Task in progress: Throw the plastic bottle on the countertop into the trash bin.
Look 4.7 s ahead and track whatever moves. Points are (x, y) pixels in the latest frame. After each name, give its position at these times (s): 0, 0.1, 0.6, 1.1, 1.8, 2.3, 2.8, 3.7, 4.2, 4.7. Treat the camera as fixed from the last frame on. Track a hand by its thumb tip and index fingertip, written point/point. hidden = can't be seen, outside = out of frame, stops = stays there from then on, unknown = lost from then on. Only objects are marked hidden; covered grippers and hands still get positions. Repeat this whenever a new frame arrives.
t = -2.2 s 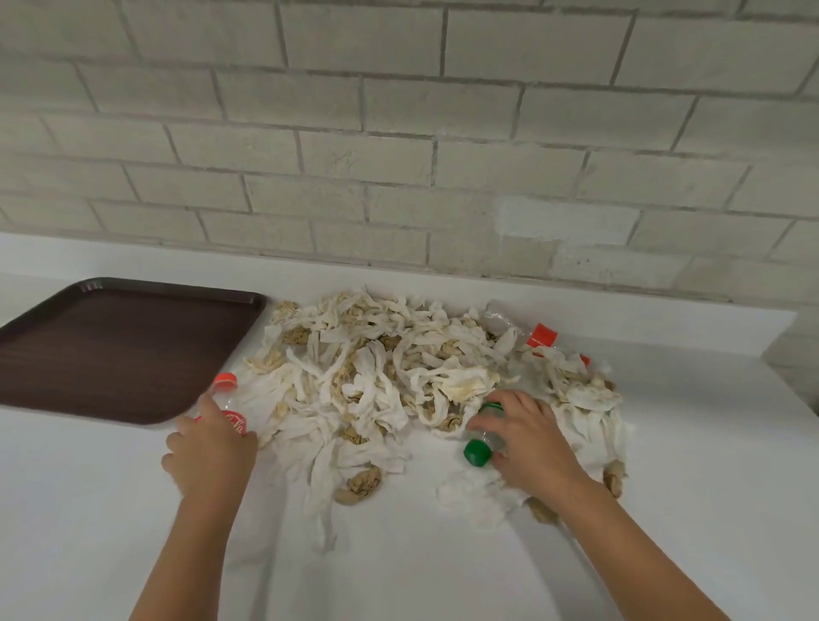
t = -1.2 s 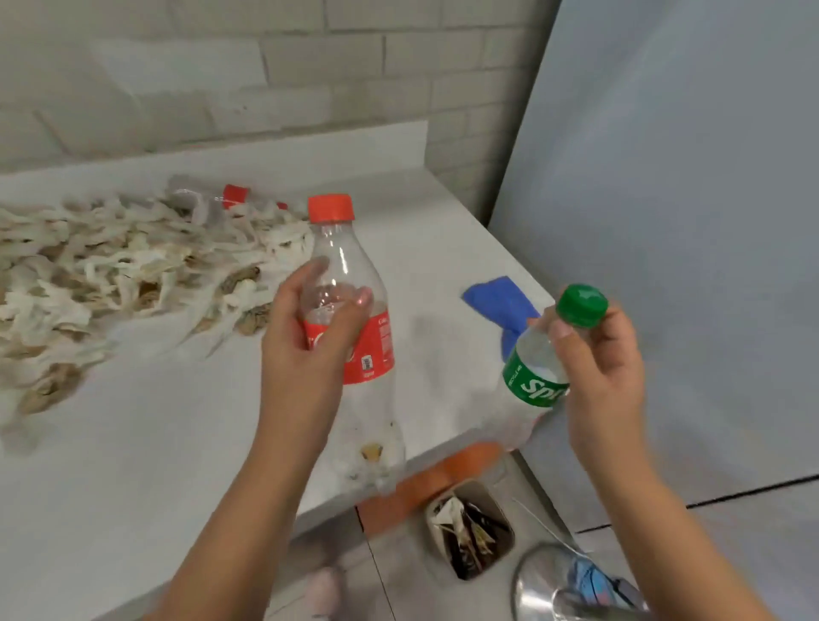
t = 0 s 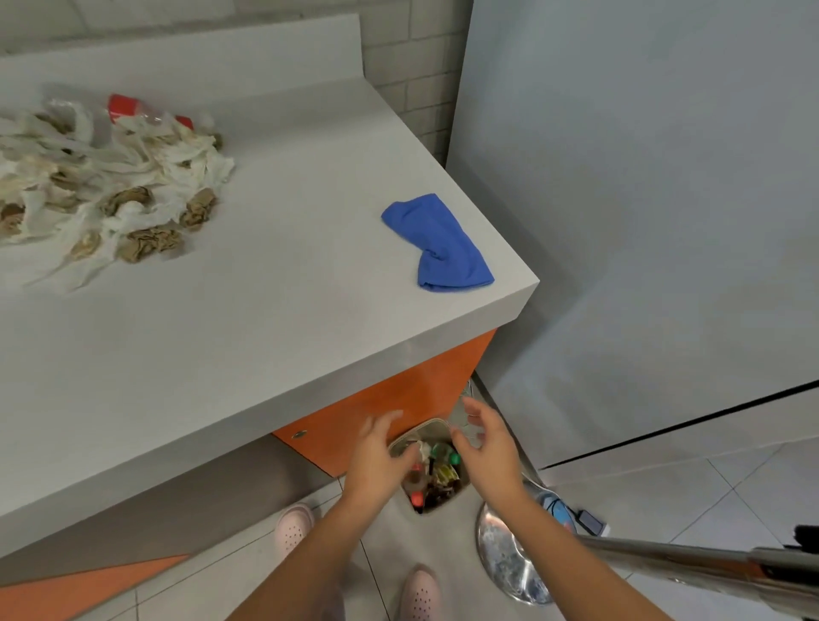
clear Coca-Cola bottle with red cap: (118, 108) (118, 108) (118, 108) (118, 108) (110, 114) (40, 81) outside (520, 397) (464, 454) (441, 474)
left hand: (418, 439)/(404, 406) (399, 412)/(402, 395) (92, 230)/(88, 220) (4, 181)/outside (38, 215)/(46, 203) (57, 222)/(44, 203) (6, 196)/(12, 201) (415, 352)/(410, 322) (407, 372)/(408, 317) (405, 368)/(394, 328)
right hand: (451, 427)/(460, 394) (436, 401)/(441, 374) (215, 199)/(192, 176) (112, 100)/(127, 94) (152, 145)/(165, 127) (89, 87)/(102, 74) outside (577, 398)/(585, 395) (464, 454)/(474, 445) (432, 447)/(445, 421)

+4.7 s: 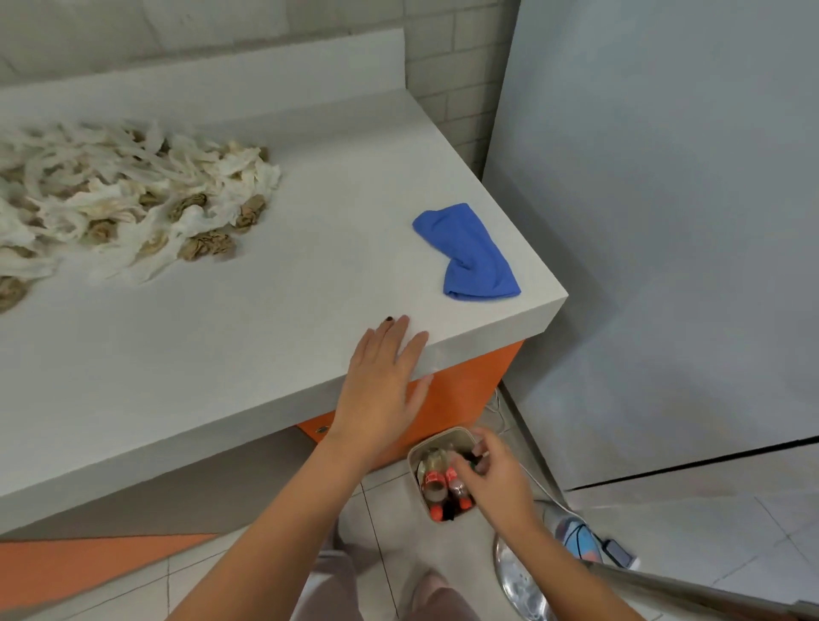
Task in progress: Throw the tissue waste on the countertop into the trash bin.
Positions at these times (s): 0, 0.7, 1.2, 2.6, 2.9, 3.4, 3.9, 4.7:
bunch of crumpled white and brown tissues: (179, 237) (179, 237) (169, 244) (163, 224) (215, 246) (207, 234) (163, 208) (161, 230)
left hand: (425, 373)/(416, 334) (50, 268)/(48, 255) (84, 200)/(91, 182) (14, 161)/(29, 138) (171, 205)/(174, 189) (131, 181)/(129, 167) (42, 141)/(48, 112) (46, 217)/(47, 199)
right hand: (449, 454)/(463, 430) (147, 240)/(164, 196) (179, 247)/(184, 243) (188, 194)/(180, 169) (207, 213)/(224, 191) (227, 219)/(228, 201) (179, 164)/(182, 151) (212, 230)/(218, 227)

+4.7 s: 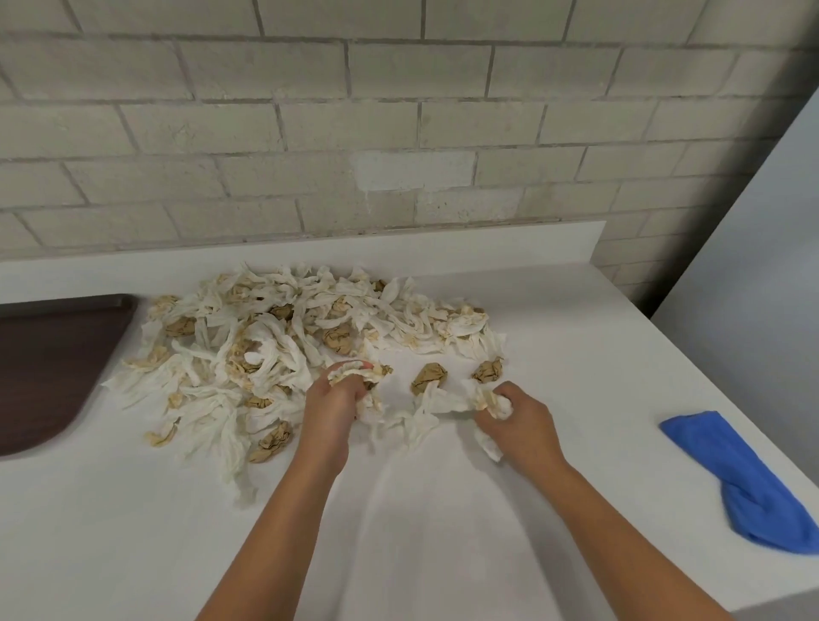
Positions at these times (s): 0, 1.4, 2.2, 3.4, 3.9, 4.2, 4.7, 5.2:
bunch of crumpled white and brown tissues: (435, 403) (739, 590) outside outside outside outside hidden hidden
left hand: (363, 390)/(369, 374) (611, 530)/(600, 498) outside outside outside unknown
right hand: (482, 411)/(487, 409) (778, 599)/(762, 608) outside outside outside unknown

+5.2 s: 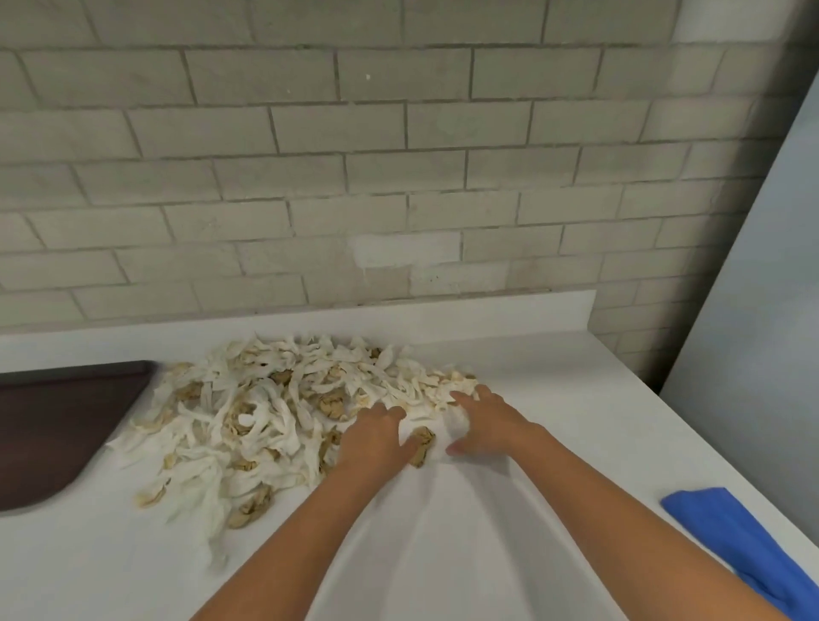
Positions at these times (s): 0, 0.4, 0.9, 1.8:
wad of stained white tissues: (438, 391) (445, 401) (449, 407) (417, 404)
left hand: (420, 431)/(402, 406) (415, 432)/(427, 427) (427, 387)/(430, 375) (361, 375)/(382, 359)
right hand: (444, 450)/(451, 388) (463, 419)/(456, 420) (462, 375)/(454, 363) (436, 401)/(428, 383)

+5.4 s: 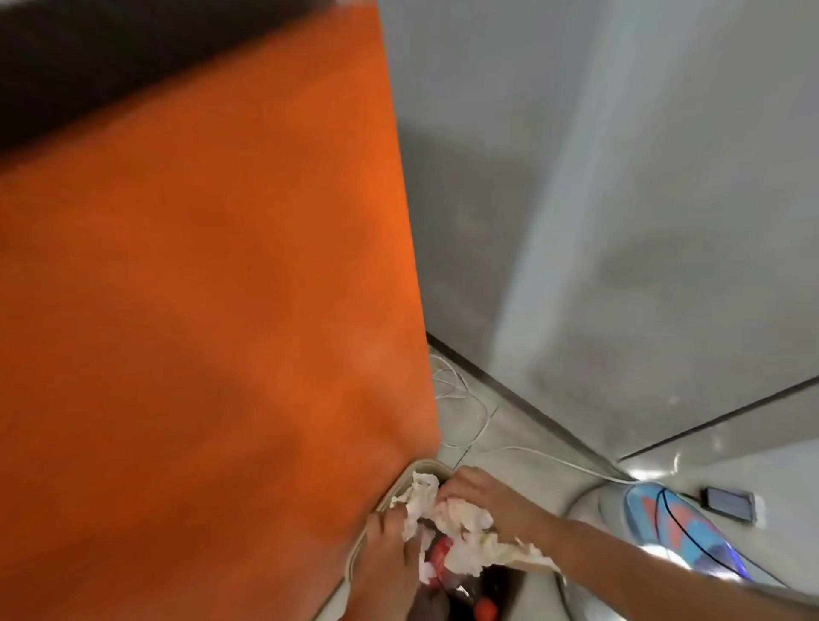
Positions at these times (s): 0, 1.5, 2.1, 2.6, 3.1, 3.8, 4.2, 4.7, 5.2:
wad of stained white tissues: (458, 528) (427, 528) (397, 572) stops
left hand: (428, 544)/(424, 538) (404, 560)/(402, 530) unknown
right hand: (457, 540)/(428, 507) (480, 545)/(436, 513) unknown

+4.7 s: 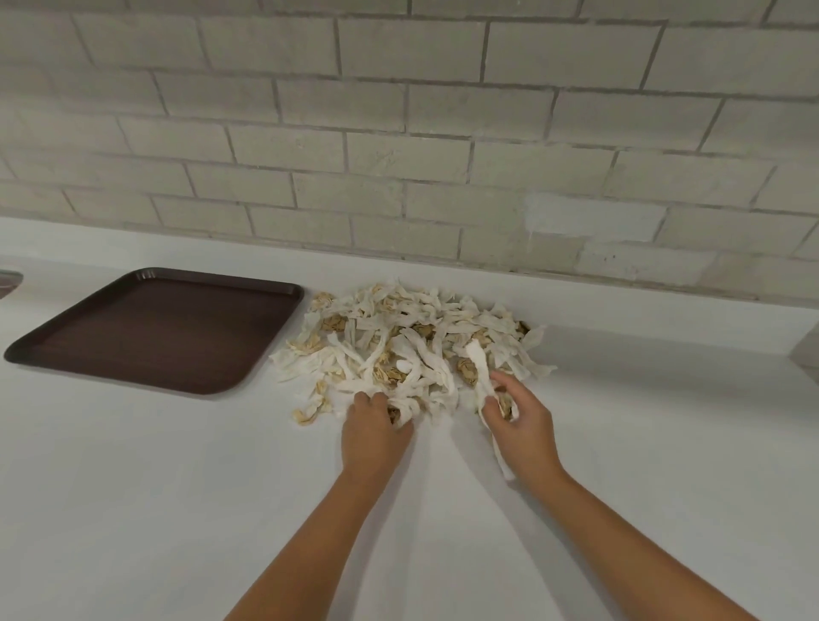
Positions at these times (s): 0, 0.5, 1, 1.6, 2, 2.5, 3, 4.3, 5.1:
handful of white and brown tissue strips: (429, 403) (390, 410) (437, 411) (430, 467) (499, 526) outside outside outside outside
left hand: (408, 414)/(381, 404) (350, 388)/(362, 382) (412, 431)/(365, 426) (379, 494)/(376, 470) (443, 537)/(431, 541) outside outside outside outside
right hand: (487, 398)/(484, 372) (438, 404)/(446, 392) (502, 398)/(490, 387) (481, 498)/(492, 486) (547, 558)/(541, 538) outside outside outside outside

